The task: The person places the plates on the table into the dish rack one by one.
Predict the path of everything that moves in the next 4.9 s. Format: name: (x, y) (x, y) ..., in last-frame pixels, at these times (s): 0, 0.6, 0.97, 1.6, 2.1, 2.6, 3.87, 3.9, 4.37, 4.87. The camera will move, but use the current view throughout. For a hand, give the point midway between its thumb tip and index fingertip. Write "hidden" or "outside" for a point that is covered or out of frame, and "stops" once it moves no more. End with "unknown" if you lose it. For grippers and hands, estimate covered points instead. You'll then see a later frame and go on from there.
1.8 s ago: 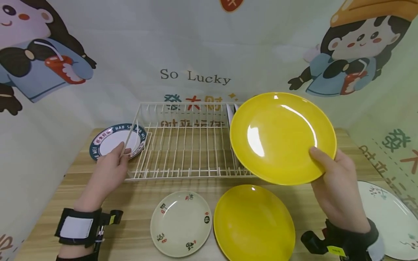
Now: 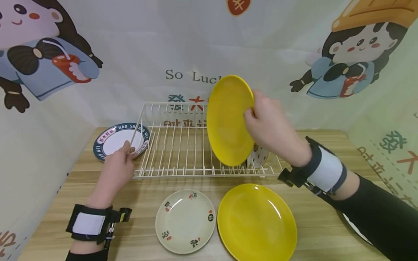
yellow plate: (231, 120) (230, 122) (233, 126) (233, 135) (231, 136) (234, 139) stops
right hand: (240, 104) (233, 110) (229, 114) (230, 115) (229, 114) (233, 118) (271, 153) (274, 152) (317, 153) (332, 177)

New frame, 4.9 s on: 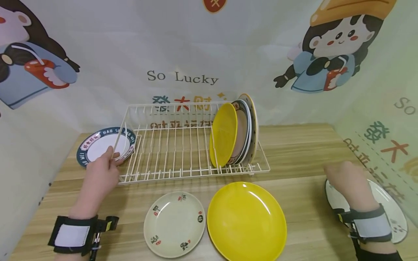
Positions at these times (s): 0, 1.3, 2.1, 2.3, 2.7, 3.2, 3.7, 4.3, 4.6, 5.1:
white floral plate with dark rim: (367, 207) (331, 181) (326, 179) stops
right hand: (319, 171) (281, 175) unknown

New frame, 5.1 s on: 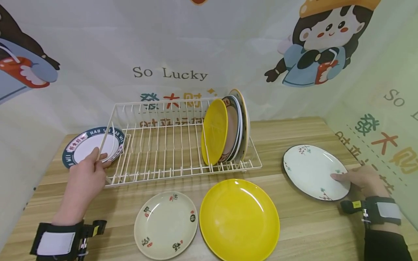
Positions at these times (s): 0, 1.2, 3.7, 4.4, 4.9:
white floral plate with dark rim: (317, 172) (318, 171) hidden (264, 105) (236, 110)

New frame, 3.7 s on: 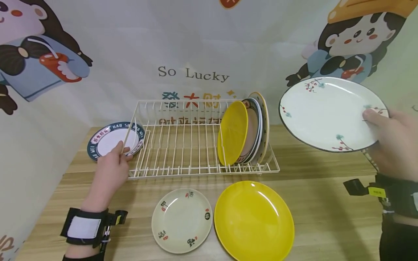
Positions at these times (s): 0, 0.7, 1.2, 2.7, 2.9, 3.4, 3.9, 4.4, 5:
white floral plate with dark rim: hidden (287, 109) (259, 112) (230, 128) (229, 129) (224, 134) stops

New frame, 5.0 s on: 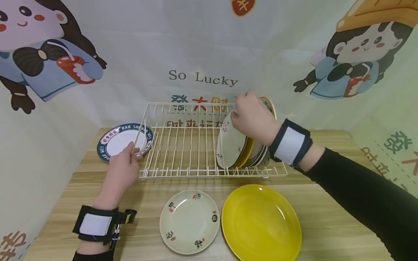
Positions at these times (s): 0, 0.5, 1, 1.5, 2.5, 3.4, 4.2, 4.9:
left hand: (134, 146) (133, 146) (133, 146) (134, 146) (138, 152) (224, 192) (228, 196) (228, 195)
right hand: (233, 115) (280, 133) (268, 151) stops

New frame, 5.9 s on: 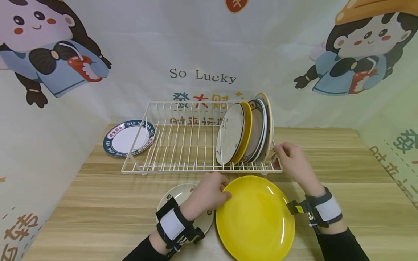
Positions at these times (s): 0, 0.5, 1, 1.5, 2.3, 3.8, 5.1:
yellow plate: (255, 219) (254, 221) (250, 216) (247, 205) (227, 154) (246, 150) (246, 152)
left hand: (226, 188) (226, 189) (222, 184) (214, 172) (185, 141) (195, 140) (198, 142)
right hand: (265, 149) (267, 147) (272, 146) (275, 144) (274, 128) (257, 151) (257, 147)

